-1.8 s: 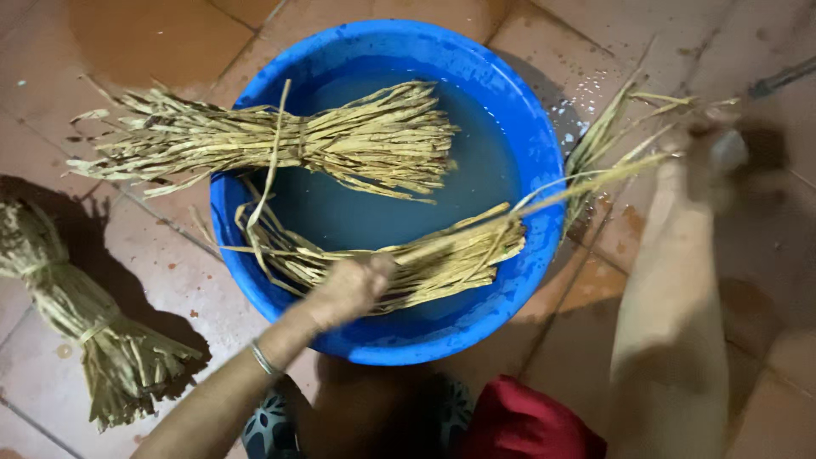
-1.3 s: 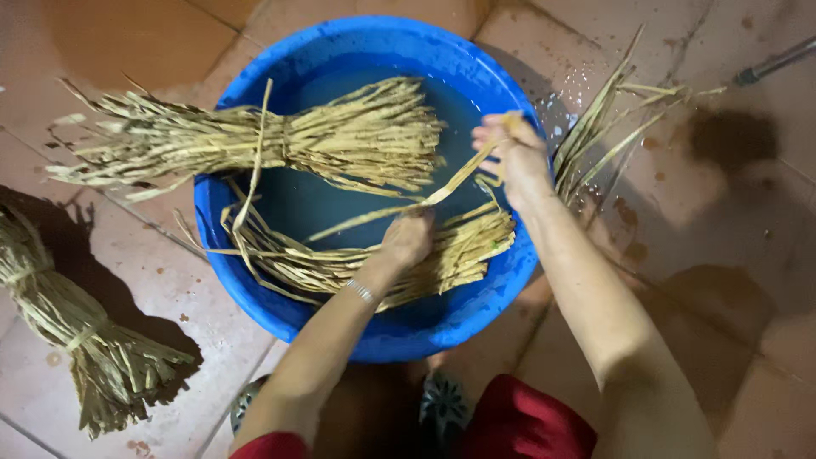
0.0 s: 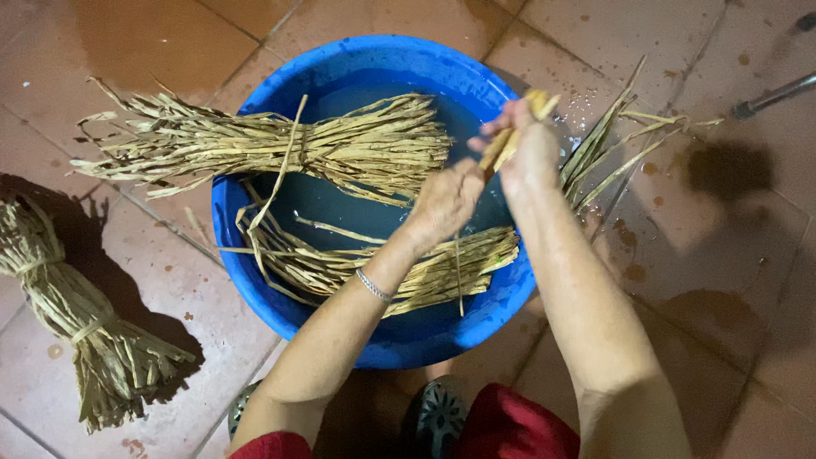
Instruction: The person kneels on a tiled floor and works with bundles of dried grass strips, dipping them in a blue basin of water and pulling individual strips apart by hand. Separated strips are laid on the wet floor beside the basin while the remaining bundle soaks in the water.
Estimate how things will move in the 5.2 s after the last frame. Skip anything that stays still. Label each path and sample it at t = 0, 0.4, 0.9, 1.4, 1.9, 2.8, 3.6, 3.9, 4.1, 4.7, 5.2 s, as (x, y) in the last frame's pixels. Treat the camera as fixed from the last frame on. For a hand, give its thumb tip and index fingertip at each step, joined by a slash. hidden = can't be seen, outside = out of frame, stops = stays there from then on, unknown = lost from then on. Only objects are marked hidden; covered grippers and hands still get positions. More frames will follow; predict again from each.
bunch of wet grass strips: (507, 138) (532, 167) (548, 163) (495, 175) (487, 193) (465, 148) (520, 170) (559, 195) (558, 203) (458, 201) (492, 170)
left hand: (477, 174)/(475, 187) (462, 243)/(461, 243) (361, 243)/(363, 216) (410, 258)/(413, 245) (387, 224)/(382, 189) (455, 166)/(450, 154) (469, 233)/(460, 226) (441, 288)/(435, 276) (415, 291)/(413, 284) (381, 255)/(384, 247) (419, 256)/(418, 252)
right hand: (526, 106)/(508, 111) (607, 97)/(595, 95) (609, 114)/(608, 118) (535, 125)/(531, 120) (487, 135)/(489, 140) (471, 126)/(459, 135) (579, 108)/(577, 112) (652, 150)/(650, 152) (678, 164)/(675, 161) (485, 160)/(485, 159) (545, 124)/(545, 118)

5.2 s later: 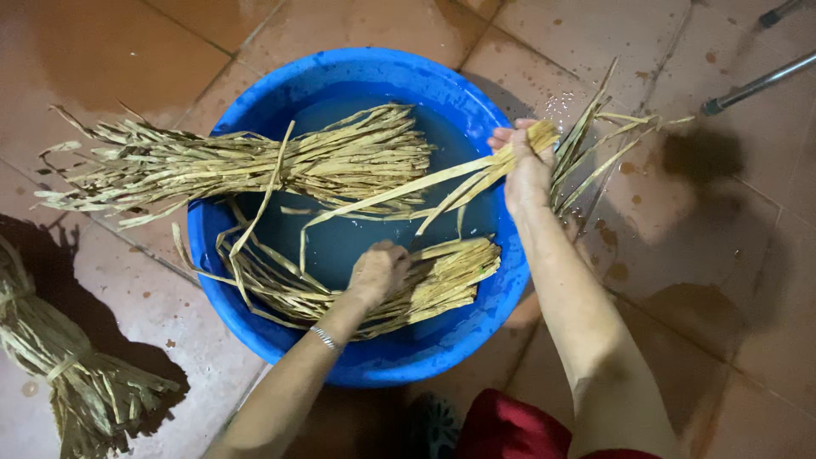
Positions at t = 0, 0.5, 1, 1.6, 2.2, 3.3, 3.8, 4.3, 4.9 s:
bunch of wet grass strips: (472, 176) (437, 196) (433, 173) (463, 160) (520, 169) (457, 204) (503, 186) (548, 168) (548, 168)
left hand: (405, 264)/(404, 260) (387, 236)/(391, 235) (416, 166)/(419, 154) (439, 214)/(437, 213) (392, 292)/(389, 287) (387, 262)/(380, 235) (364, 279)/(365, 257) (364, 290)/(367, 269) (380, 293)/(377, 278)
right hand: (521, 129)/(520, 123) (426, 168)/(433, 166) (422, 155)/(411, 155) (499, 89)/(485, 102) (661, 109)/(642, 114) (456, 168)/(469, 164) unknown

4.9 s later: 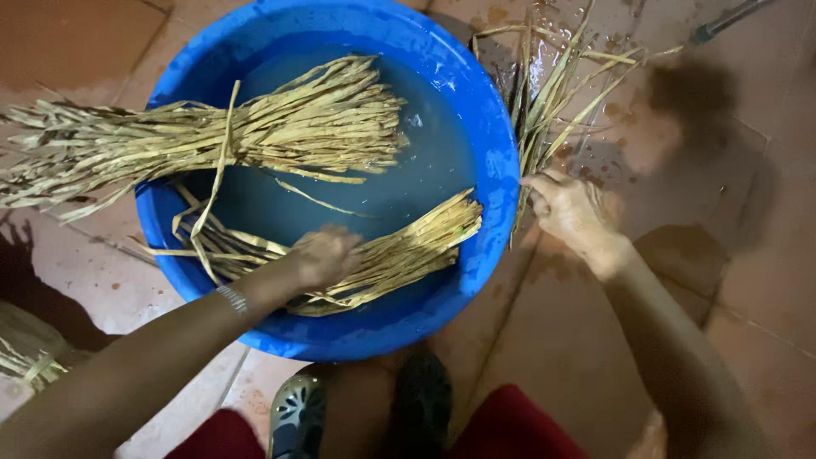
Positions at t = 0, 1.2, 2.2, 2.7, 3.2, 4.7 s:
bunch of wet grass strips: hidden (407, 199) (378, 141) (468, 204) (499, 220) (425, 166)
left hand: (360, 259)/(356, 243) (382, 237)/(376, 226) (409, 167)/(406, 163) (461, 229)/(450, 229) (435, 286)/(427, 277) (419, 159)/(419, 160)
right hand: (540, 205)/(519, 185) (439, 170)/(432, 163) (428, 138)/(416, 139) (512, 134)/(510, 136) (601, 144)/(601, 141) (426, 147)/(407, 154)

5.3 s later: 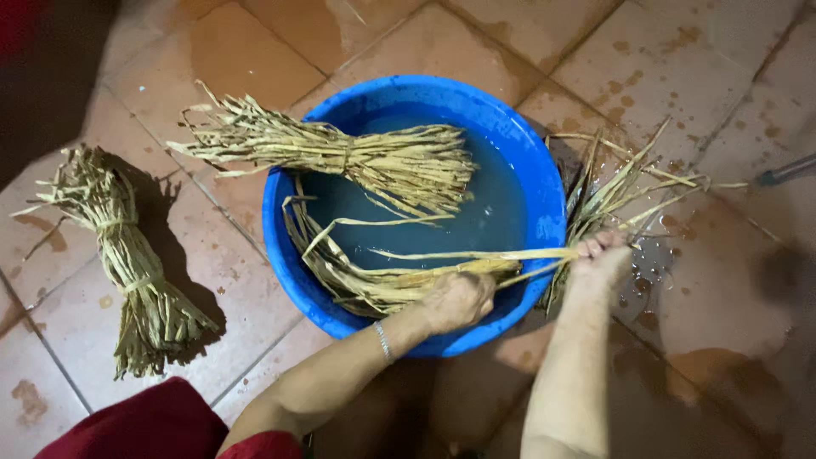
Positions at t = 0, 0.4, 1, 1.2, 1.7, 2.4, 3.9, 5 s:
bunch of wet grass strips: (516, 259) (539, 250) (481, 237) (510, 230) (504, 222) (504, 238) (471, 238) (478, 232)
left hand: (491, 301)/(486, 293) (423, 270)/(423, 263) (454, 275)/(452, 271) (444, 267)/(449, 261) (483, 240)/(480, 233) (495, 251)/(497, 243) (400, 266)/(400, 258) (472, 223)/(475, 221)
right hand: (619, 229)/(616, 231) (697, 243)/(680, 250) (548, 213)/(543, 204) (601, 216)/(595, 206) (513, 208)/(510, 203) (524, 209)/(509, 213) (514, 199)/(509, 192) (479, 207)/(471, 208)

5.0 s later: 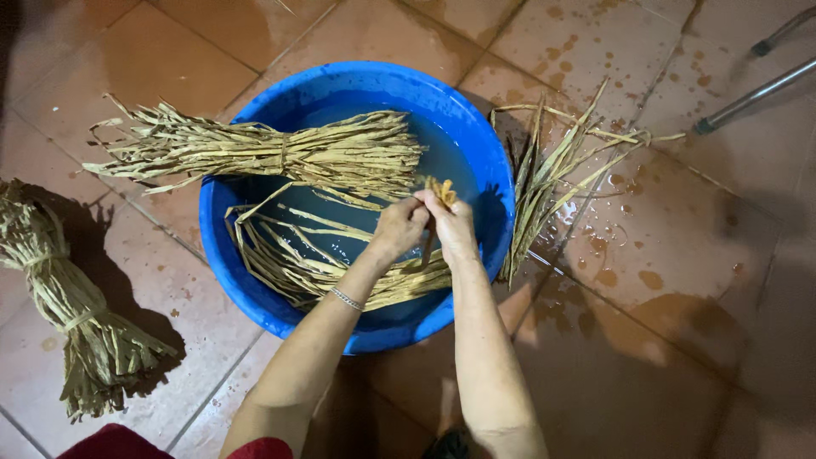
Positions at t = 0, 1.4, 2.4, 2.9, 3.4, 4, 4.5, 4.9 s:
bunch of wet grass strips: (431, 214) (466, 218) (425, 212) (442, 221) (428, 220) (431, 238) (465, 225) (429, 224)
left hand: (424, 206)/(427, 204) (345, 250)/(345, 247) (424, 260)/(425, 252) (411, 222)/(413, 219) (430, 200)/(429, 205) (428, 263)/(423, 259) (382, 283)/(378, 275) (331, 249)/(333, 233)
right hand: (428, 189)/(421, 191) (578, 175)/(568, 175) (493, 173)/(492, 168) (454, 183)/(451, 181) (440, 186)/(425, 190) (497, 182)/(486, 184) (581, 180)/(570, 183) (495, 175)/(496, 171)

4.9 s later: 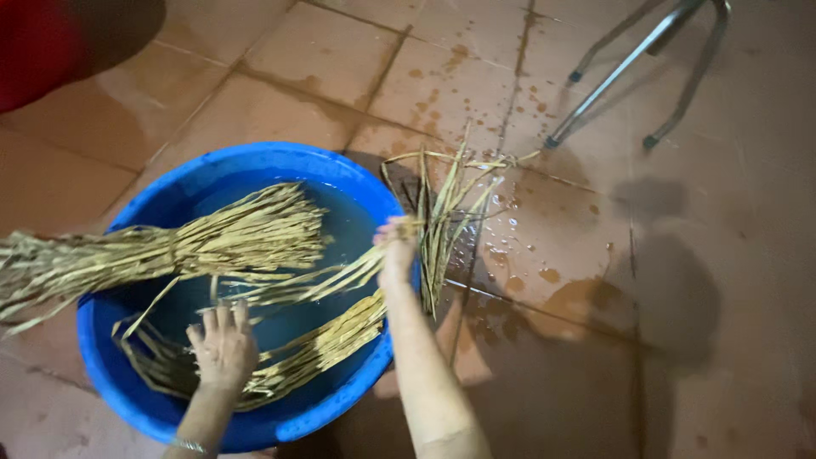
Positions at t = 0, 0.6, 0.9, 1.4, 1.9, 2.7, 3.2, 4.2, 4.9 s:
bunch of wet grass strips: (344, 277) (312, 293) (329, 298) (340, 290) (344, 281) (366, 266) (324, 276) (333, 274) (331, 284)
left hand: (251, 329)/(249, 311) (310, 330)/(324, 311) (300, 329)/(298, 320) (299, 287)/(305, 287) (336, 260)/(340, 265) (272, 326)/(273, 313) (349, 316)/(351, 311) (323, 289)/(319, 284) (338, 283)/(317, 272)
right hand: (392, 218)/(392, 214) (323, 255)/(323, 253) (355, 225)/(352, 233) (334, 244)/(330, 246) (332, 242)/(323, 252) (422, 205)/(421, 212) (349, 237)/(352, 231) (364, 223)/(358, 222) (334, 240)/(328, 248)

